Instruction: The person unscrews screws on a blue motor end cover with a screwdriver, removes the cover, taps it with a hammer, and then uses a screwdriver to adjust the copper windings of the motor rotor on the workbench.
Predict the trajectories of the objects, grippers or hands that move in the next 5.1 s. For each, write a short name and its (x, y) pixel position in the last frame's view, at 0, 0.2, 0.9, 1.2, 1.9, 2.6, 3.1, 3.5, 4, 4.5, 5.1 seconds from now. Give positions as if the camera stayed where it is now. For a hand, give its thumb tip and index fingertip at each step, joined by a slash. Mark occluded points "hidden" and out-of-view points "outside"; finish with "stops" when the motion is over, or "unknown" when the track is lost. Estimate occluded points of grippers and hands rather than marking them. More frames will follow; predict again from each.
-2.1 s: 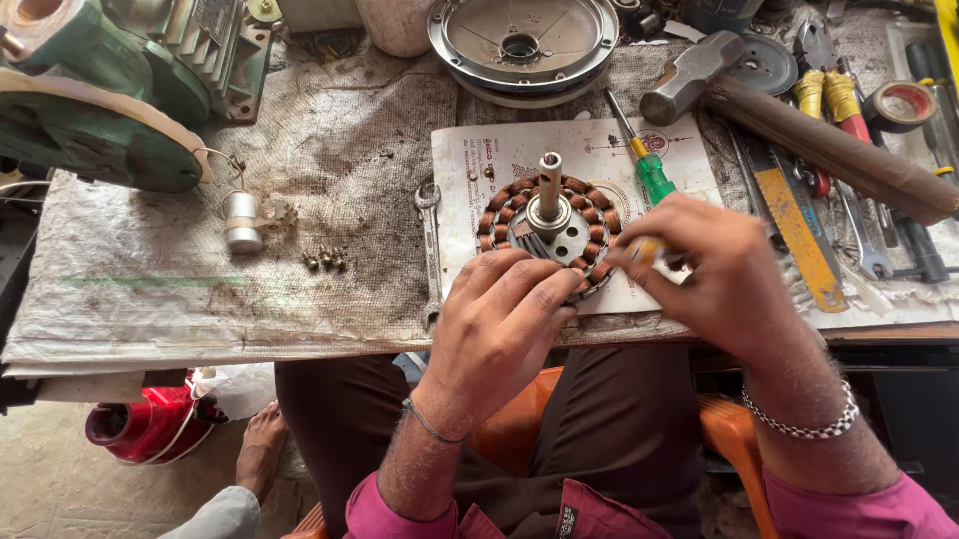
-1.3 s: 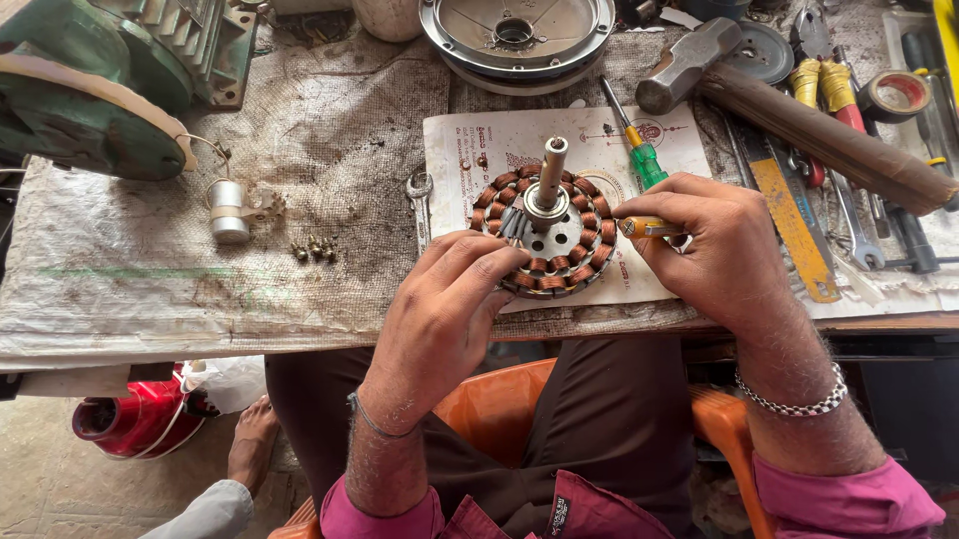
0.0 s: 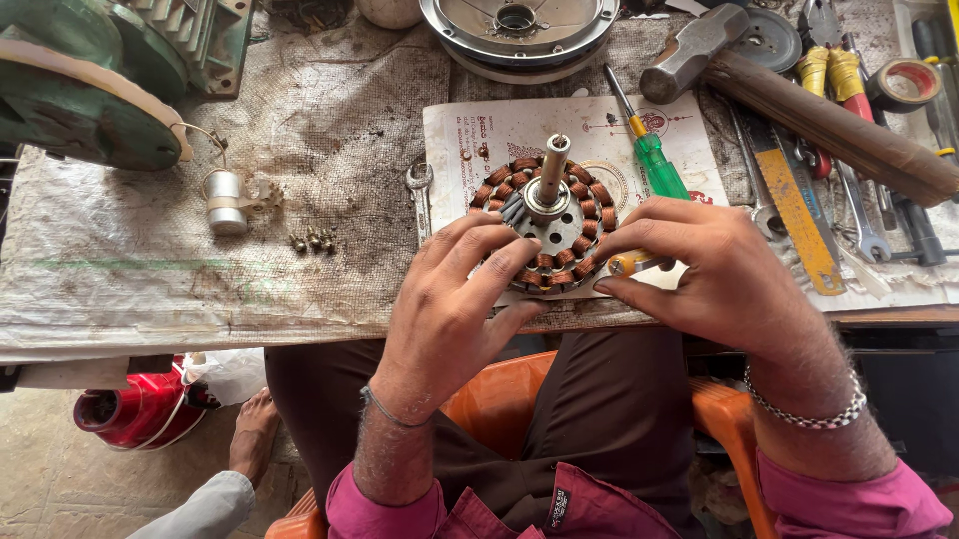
yellow tester screwdriver: (632, 264) (622, 261) (609, 265) (607, 264) (608, 266) (609, 269) (616, 279) (651, 240) (703, 161) (723, 184) (708, 206)
left hand: (531, 314)/(528, 245) (534, 308)/(529, 252) (547, 297)/(551, 264) (545, 297)/(553, 265) (537, 295)/(558, 257) (537, 290)/(555, 261) (548, 292)/(564, 249) (549, 281)/(564, 252) (540, 285)/(552, 246) (553, 304)/(538, 218) (519, 294)/(551, 244)
right hand: (606, 290)/(600, 254) (602, 291)/(594, 248) (593, 289)/(586, 245) (593, 290)/(584, 243) (593, 290)/(587, 247) (596, 272)/(588, 235) (605, 275)/(590, 241) (611, 255)/(621, 209) (664, 166)/(677, 137) (675, 188)/(682, 183) (655, 217)/(667, 206)

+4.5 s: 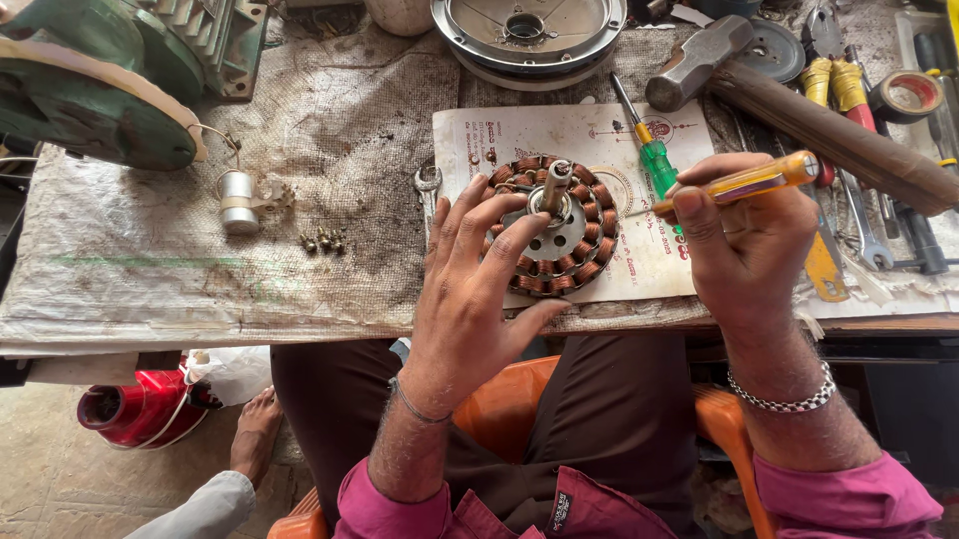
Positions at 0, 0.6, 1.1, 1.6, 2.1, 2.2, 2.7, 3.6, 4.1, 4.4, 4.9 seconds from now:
yellow tester screwdriver: (728, 189) (714, 211) (706, 255) (706, 266) (703, 245) (703, 246) (703, 260) (693, 202) (718, 194) (707, 219) (715, 214)
left hand: (560, 305)/(547, 220) (526, 294)/(560, 246) (559, 288)/(576, 265) (554, 297)/(590, 265) (555, 294)/(589, 255) (557, 292)/(588, 251) (559, 292)/(583, 249) (563, 296)/(463, 172) (562, 293)/(468, 170) stops
right hand: (681, 192)/(688, 188) (661, 221)/(674, 210) (645, 265)/(670, 235) (638, 273)/(673, 247) (641, 278)/(664, 231) (642, 273)/(658, 235) (637, 271)/(650, 243) (612, 244)/(618, 229) (636, 230)/(644, 218) (622, 249)/(631, 236) (632, 236)/(639, 225)

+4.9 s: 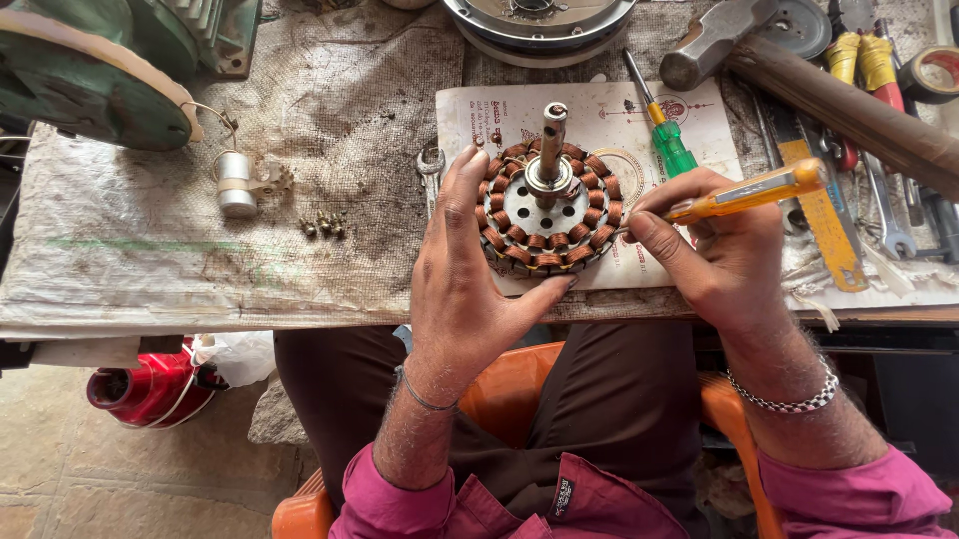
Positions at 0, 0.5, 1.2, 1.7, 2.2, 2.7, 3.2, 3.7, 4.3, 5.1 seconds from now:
yellow tester screwdriver: (728, 199) (739, 190) (701, 204) (644, 275) (656, 277) (651, 278) (799, 174) (743, 228) (725, 242) (721, 279)
left hand: (568, 280)/(476, 151) (570, 281)/(480, 153) (567, 281)/(478, 152) (567, 280)/(480, 147) (566, 281)/(479, 149) (567, 282)/(480, 151) (541, 285)/(475, 152) (568, 284)/(488, 145) stops
right hand: (640, 222)/(648, 210) (647, 216)/(653, 199) (670, 222)/(647, 211) (603, 257)/(623, 221) (609, 250)/(620, 218) (606, 248)/(614, 223) (728, 169)/(710, 163) (683, 223)/(681, 218) (659, 236)/(655, 224) (656, 264)/(655, 251)

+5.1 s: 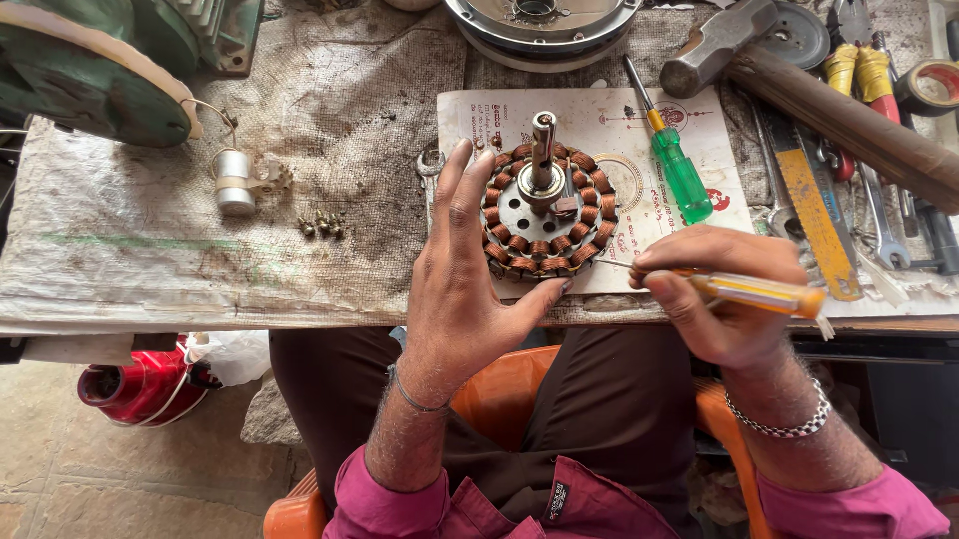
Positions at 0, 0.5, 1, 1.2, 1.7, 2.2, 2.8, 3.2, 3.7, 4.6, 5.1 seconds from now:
yellow tester screwdriver: (719, 286) (695, 272) (722, 282) (703, 290) (698, 288) (699, 281) (699, 264) (724, 248) (690, 263) stops
left hand: (561, 285)/(485, 151) (559, 284)/(482, 152) (558, 284)/(483, 152) (559, 284)/(482, 154) (560, 286)/(482, 154) (562, 284)/(483, 154) (561, 286)/(484, 155) (562, 286)/(488, 156) (557, 286)/(497, 167) (554, 287)/(561, 209) (554, 290)/(578, 220)
right hand: (654, 270)/(653, 257) (621, 267)/(627, 251) (656, 270)/(652, 260) (638, 275)/(638, 263) (630, 271)/(637, 255) (628, 268)/(633, 253) (641, 268)/(634, 247) (676, 246)/(660, 236) (638, 260)/(631, 236) (650, 258)/(638, 238) (651, 262)/(638, 242)

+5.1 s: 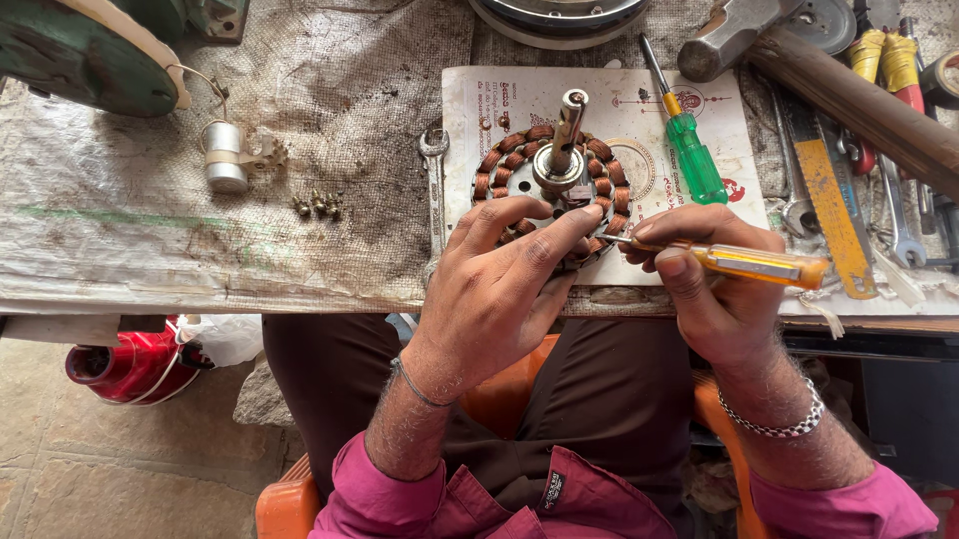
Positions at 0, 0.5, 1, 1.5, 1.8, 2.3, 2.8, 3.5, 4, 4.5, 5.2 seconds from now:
copper-wound motor rotor with shaft: (553, 192) (551, 191) (553, 190) (555, 191) (557, 193) (556, 191) (557, 190) (560, 187) (560, 187) (568, 185) (562, 168)
yellow tester screwdriver: (716, 258) (708, 255) (725, 241) (722, 242) (724, 244) (726, 243) (726, 243) (725, 245) (722, 246) (742, 243) (715, 226)
left hand: (562, 281)/(593, 207) (560, 280)/(593, 203) (559, 280)/(595, 200) (555, 280)/(587, 202) (554, 281)/(585, 202) (557, 281)/(588, 200) (555, 281)/(588, 196) (558, 283)/(590, 193) (563, 281)/(591, 198) (571, 280)/(571, 213) (580, 255)/(534, 65)
right hand: (667, 254)/(652, 233) (652, 255)/(641, 230) (677, 234)/(666, 221) (670, 231)/(660, 225) (669, 231)/(658, 221) (676, 233)/(665, 222) (675, 233)/(663, 224) (673, 235)/(659, 220) (666, 235)/(653, 224) (689, 229)/(675, 215) (664, 210)/(654, 203)

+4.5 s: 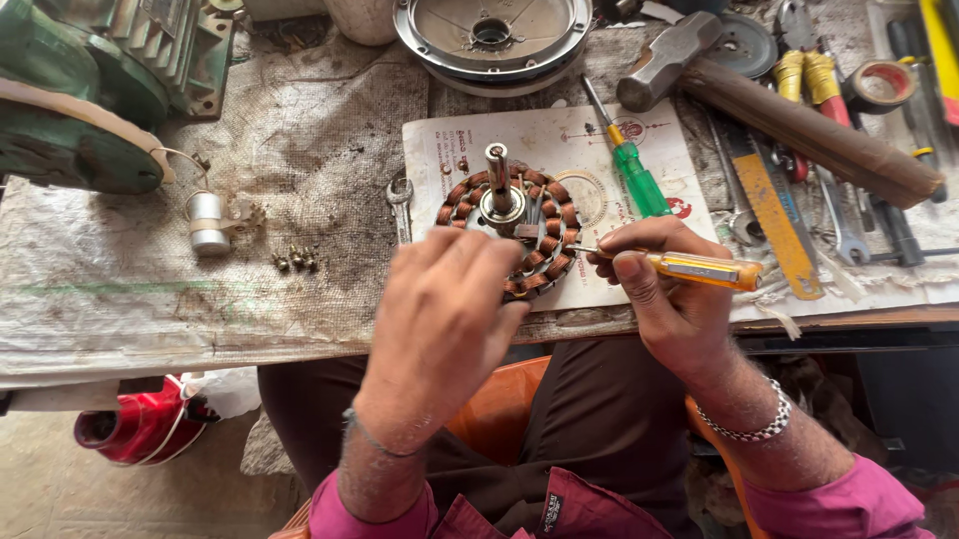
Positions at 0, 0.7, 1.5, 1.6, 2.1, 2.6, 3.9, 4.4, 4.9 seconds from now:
yellow tester screwdriver: (671, 265) (647, 251) (648, 262) (643, 264) (641, 266) (641, 268) (645, 253) (646, 275) (625, 263)
left hand: (521, 313)/(509, 254) (531, 288)/(465, 126) (524, 306)/(477, 146) (522, 308)/(477, 147) (519, 309)/(477, 148) (521, 311)/(479, 148) (520, 315)/(474, 152) (546, 306)/(462, 153) (550, 295)/(468, 159)
right hand: (621, 257)/(612, 244) (599, 241)/(594, 233) (601, 256)/(594, 245) (596, 258)/(590, 248) (594, 259)/(586, 249) (595, 262)/(584, 252) (600, 239)/(596, 238) (585, 245)/(600, 229) (570, 241)/(582, 221)

